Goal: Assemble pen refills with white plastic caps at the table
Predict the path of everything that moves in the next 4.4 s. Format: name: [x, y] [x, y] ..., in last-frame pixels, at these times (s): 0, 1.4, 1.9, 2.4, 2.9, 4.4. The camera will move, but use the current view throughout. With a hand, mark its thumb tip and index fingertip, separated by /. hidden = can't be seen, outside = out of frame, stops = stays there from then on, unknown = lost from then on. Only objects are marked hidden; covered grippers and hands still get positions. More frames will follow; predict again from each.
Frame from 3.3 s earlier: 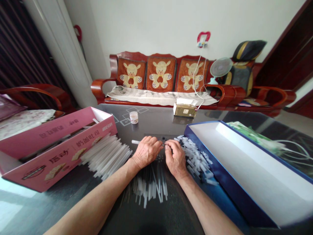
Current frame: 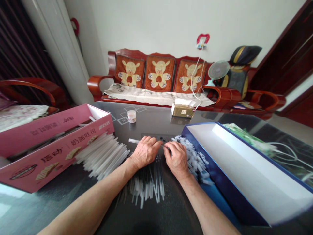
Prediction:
translucent white pen barrel: [144, 143] [144, 136] [157, 134] [157, 144] [157, 147] [110, 148]
thin pen refill: hidden [166, 169] [167, 179] stops
translucent white pen cap: hidden hidden [169, 138] [166, 140] [165, 143] [182, 139]
left hand: [159, 147]/[161, 144] [153, 135]/[156, 132] [146, 127]/[143, 127] [163, 146]/[159, 147] [164, 147]/[159, 148] [119, 145]/[119, 146]
right hand: [167, 147]/[165, 146] [171, 173]/[170, 175] [171, 138]/[171, 140] [170, 136]/[170, 136] [167, 138]/[166, 138] [182, 143]/[180, 141]

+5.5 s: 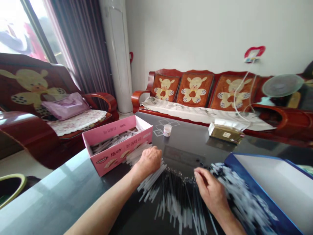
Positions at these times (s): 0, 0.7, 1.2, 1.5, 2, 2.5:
first few translucent capped pens: hidden hidden hidden hidden [153, 136] [194, 168]
left hand: [159, 158]/[159, 158] [125, 127]/[122, 127] [112, 147]/[113, 143] unknown
right hand: [199, 173]/[196, 172] [200, 175]/[198, 173] [199, 175]/[197, 173] [199, 175]/[197, 173] [200, 174]/[197, 169] [212, 168]/[207, 160]

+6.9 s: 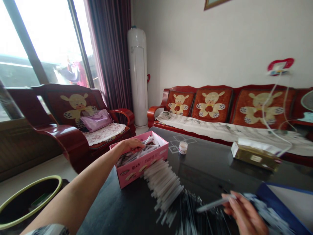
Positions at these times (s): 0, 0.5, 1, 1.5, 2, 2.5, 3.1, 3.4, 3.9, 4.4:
first few translucent capped pens: [216, 204] [215, 203] [216, 198] [219, 196] [222, 196] [221, 199] [218, 203] [221, 200] [236, 196] [225, 195]
bunch of translucent capped pens: [141, 148] [160, 140] [205, 174] [211, 186] [213, 189] [212, 191] [214, 200] [220, 199] [234, 196] [223, 194]
single translucent pen: hidden hidden hidden hidden hidden hidden [217, 189] [210, 185] [183, 149] hidden
left hand: [147, 147]/[141, 149] [164, 140]/[164, 146] [208, 179]/[204, 182] [216, 194]/[213, 196] [217, 198]/[213, 201] [219, 202]/[216, 204] [222, 200]/[222, 210] [216, 190]/[222, 208] [182, 158]/[182, 158] unknown
right hand: [230, 197]/[229, 194] [230, 197]/[229, 192] [238, 196]/[236, 191] [237, 196]/[234, 189] [234, 195]/[231, 191] [229, 195]/[223, 193] [230, 194]/[226, 193] [237, 194]/[232, 192] [257, 196]/[252, 195] [245, 195]/[241, 193]

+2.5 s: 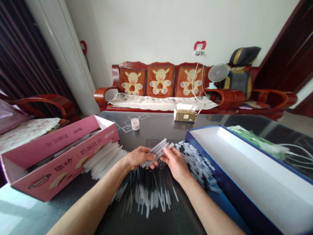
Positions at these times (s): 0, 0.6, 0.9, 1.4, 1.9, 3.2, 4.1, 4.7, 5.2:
first few translucent capped pens: [160, 153] [158, 158] [161, 154] [171, 146] [164, 149] [154, 149] [156, 148] [151, 149] [150, 148]
bunch of translucent capped pens: [155, 150] [155, 157] [160, 154] [170, 147] [163, 149] [153, 148] [155, 148] [150, 150] [149, 150]
single translucent pen: hidden [157, 147] [153, 146] [127, 123] hidden hidden hidden hidden hidden
left hand: [158, 157]/[158, 159] [159, 154]/[161, 161] [157, 149]/[162, 160] [126, 133]/[127, 133] unknown
right hand: [165, 148]/[163, 148] [166, 147]/[164, 147] [170, 144]/[169, 145] [181, 140]/[180, 141] [175, 143]/[174, 143] [172, 157]/[169, 157] [170, 148]/[167, 146] [172, 144]/[169, 148] [169, 147]/[166, 144]

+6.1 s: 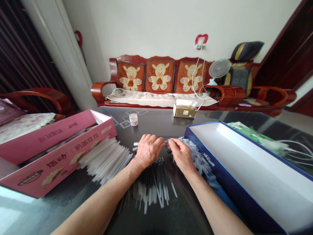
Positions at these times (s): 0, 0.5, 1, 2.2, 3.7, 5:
translucent white pen cap: [167, 142] [167, 142] [167, 142] [177, 140] hidden hidden
left hand: [164, 144]/[162, 141] [164, 144]/[163, 142] [164, 144]/[162, 142] [163, 143]/[161, 142] [163, 145]/[160, 144] [166, 150]/[171, 148]
right hand: [170, 141]/[167, 141] [170, 141]/[167, 141] [170, 141]/[168, 140] [179, 141]/[176, 138] [168, 147]/[164, 144] [176, 163]/[175, 158]

